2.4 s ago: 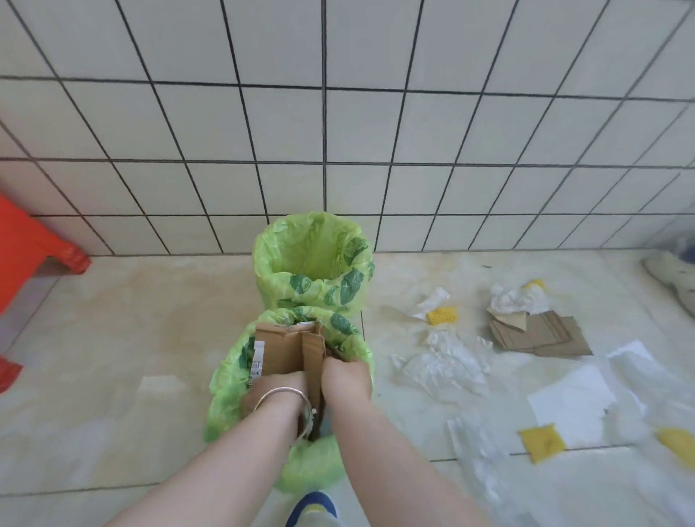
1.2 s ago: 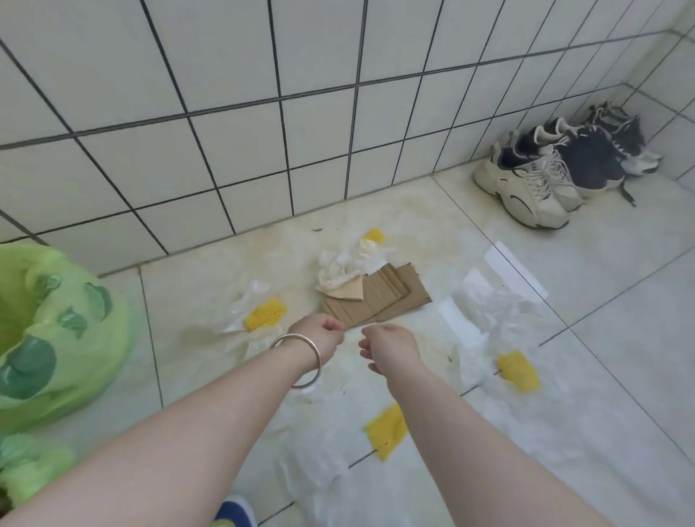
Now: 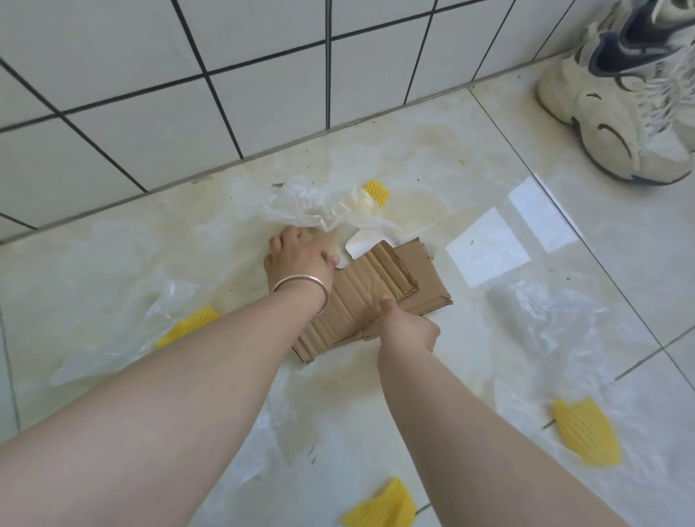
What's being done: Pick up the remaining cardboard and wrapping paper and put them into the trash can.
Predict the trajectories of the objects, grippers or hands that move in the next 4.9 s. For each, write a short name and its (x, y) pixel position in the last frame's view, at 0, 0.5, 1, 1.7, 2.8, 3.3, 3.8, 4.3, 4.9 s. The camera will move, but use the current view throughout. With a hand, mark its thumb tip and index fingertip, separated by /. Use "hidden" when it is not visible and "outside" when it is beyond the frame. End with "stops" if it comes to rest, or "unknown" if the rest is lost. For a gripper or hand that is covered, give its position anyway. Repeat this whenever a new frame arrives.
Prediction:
stack of brown cardboard pieces: (369, 296) (374, 292) (416, 315) (412, 344) hidden outside outside outside outside
tan wrapping paper scrap: (331, 248) (328, 232) (367, 250) (359, 283) hidden hidden hidden hidden hidden
left hand: (332, 251)/(321, 246) (332, 258)/(313, 217) (360, 245)/(352, 252) (349, 285)/(336, 259) unknown
right hand: (384, 296)/(408, 320) (393, 287)/(399, 294) (429, 285)/(433, 288) (429, 316)/(424, 316) unknown

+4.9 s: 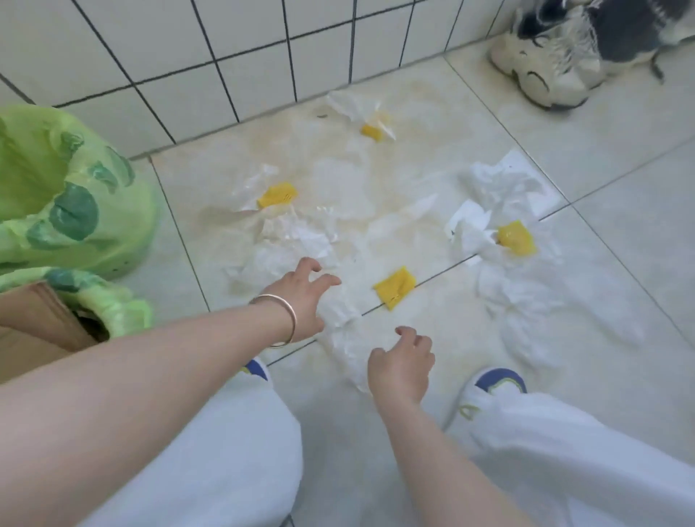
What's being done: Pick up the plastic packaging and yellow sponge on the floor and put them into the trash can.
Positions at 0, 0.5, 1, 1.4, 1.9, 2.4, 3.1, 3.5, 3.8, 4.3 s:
small clear plastic wrapper: (345, 331) (363, 353) (370, 326) (388, 284) (384, 281) (281, 257) (286, 267) (241, 206) (78, 142) outside
yellow foam net sponge: (395, 287) (395, 287) (395, 287) (407, 278) (385, 278) (269, 263) (220, 242) (180, 225) (141, 208) hidden
left hand: (321, 315)/(336, 274) (359, 342)/(341, 307) (363, 322)/(365, 331) (385, 279)/(379, 284) (377, 275)/(378, 292) (283, 250)/(264, 244) (283, 268)/(276, 277) (233, 183)/(217, 204) (59, 108)/(68, 131) (11, 183)/(7, 167)
right hand: (388, 350)/(401, 329) (389, 360)/(422, 359) (378, 329)/(369, 319) (398, 280)/(397, 287) (386, 279)/(389, 276) (284, 245)/(285, 249) (283, 257)/(271, 268) (237, 200)/(227, 208) (76, 121)/(77, 126) (14, 176)/(7, 158)

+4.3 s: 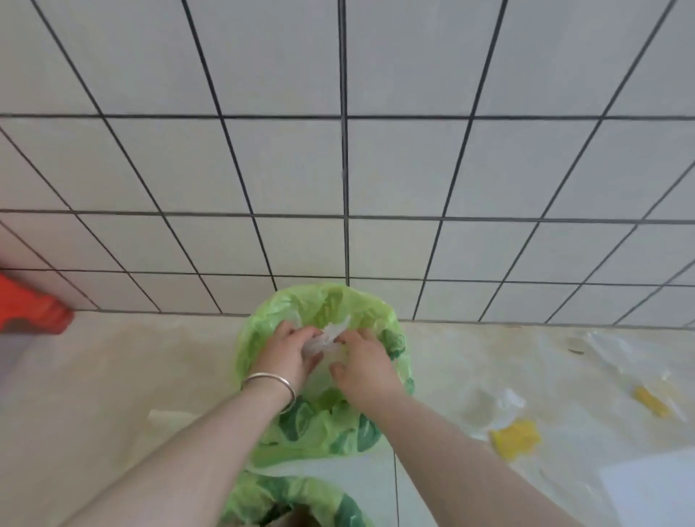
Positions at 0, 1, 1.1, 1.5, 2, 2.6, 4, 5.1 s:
small clear plastic wrapper: (326, 339) (335, 374) (335, 374) (335, 374) (335, 374) (335, 374) hidden hidden
crumpled clear plastic packaging: outside outside outside (560, 483) (543, 481) (557, 391) hidden hidden
yellow foam net sponge: (515, 438) (515, 438) (515, 438) (536, 437) (543, 462) (531, 373) hidden hidden
left hand: (322, 353)/(321, 331) (524, 450)/(521, 398) (534, 463)/(526, 407) (545, 475)/(530, 411) (525, 484)/(519, 465) (530, 385)/(537, 395) (387, 357)/(395, 324) outside
right hand: (339, 359)/(335, 334) (572, 526)/(611, 494) outside (550, 489)/(599, 504) (540, 496)/(543, 464) (543, 409)/(528, 377) (411, 347)/(403, 323) outside

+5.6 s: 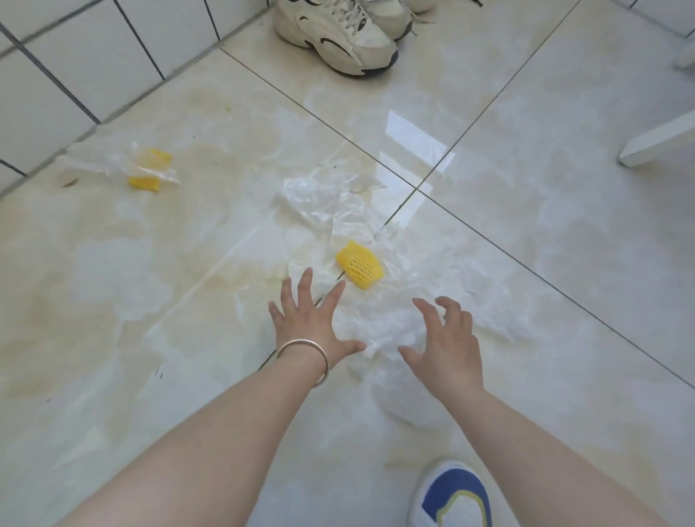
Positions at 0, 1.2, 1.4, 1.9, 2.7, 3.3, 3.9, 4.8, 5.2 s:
large translucent plastic packaging: (402, 321) (401, 269) (393, 269) (412, 302) (357, 345) outside outside outside hidden
left hand: (365, 341)/(341, 276) (371, 277)/(375, 243) (377, 293)/(372, 289) (410, 315)/(417, 299) (359, 326)/(363, 334) outside outside outside outside
right hand: (402, 341)/(418, 295) (421, 265)/(412, 261) (395, 276)/(402, 221) (410, 305)/(428, 269) (356, 343)/(351, 341) outside outside outside outside

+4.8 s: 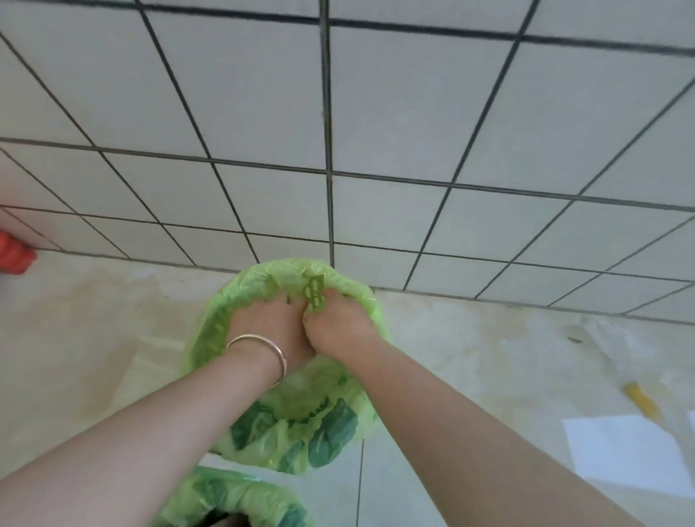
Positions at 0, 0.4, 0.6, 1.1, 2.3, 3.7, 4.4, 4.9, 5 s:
crinkled clear plastic bag: outside outside outside outside outside (632, 373) (582, 367) (471, 464) (426, 483)
clear wrapper with yellow foam: (632, 375) (632, 375) (632, 375) (632, 375) (632, 375) (626, 390) (570, 407) (454, 520) outside
left hand: (308, 328)/(307, 301) outside outside outside outside (622, 375)/(614, 375) (545, 345)/(552, 385) (414, 463)/(444, 500) (368, 476)/outside
right hand: (315, 310)/(318, 299) outside outside outside outside (645, 387)/(652, 375) (587, 389)/(591, 385) (466, 510)/(467, 443) (418, 524)/(428, 457)

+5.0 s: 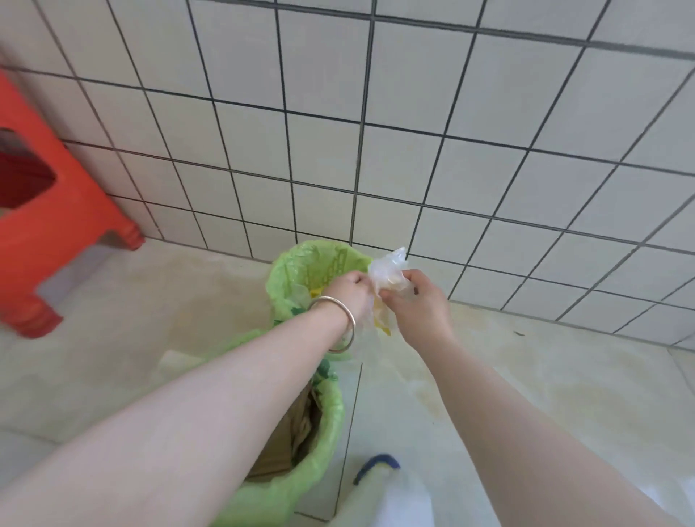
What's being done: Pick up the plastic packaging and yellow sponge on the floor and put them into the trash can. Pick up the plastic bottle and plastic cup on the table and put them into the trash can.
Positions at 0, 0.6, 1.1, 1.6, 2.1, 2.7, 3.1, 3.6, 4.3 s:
crinkled clear plastic bag: (388, 272) (330, 253) (326, 292) (309, 288) (309, 288) hidden hidden hidden hidden
clear wrapper with yellow foam: (381, 304) (331, 273) hidden hidden hidden hidden hidden hidden hidden
left hand: (367, 279)/(377, 290) (320, 269)/(325, 257) (314, 311)/(315, 302) (286, 271)/(296, 249) outside outside outside unknown
right hand: (384, 285)/(390, 274) (324, 275)/(332, 253) (312, 323)/(319, 300) (318, 273)/(316, 256) outside/(27, 247) outside outside unknown

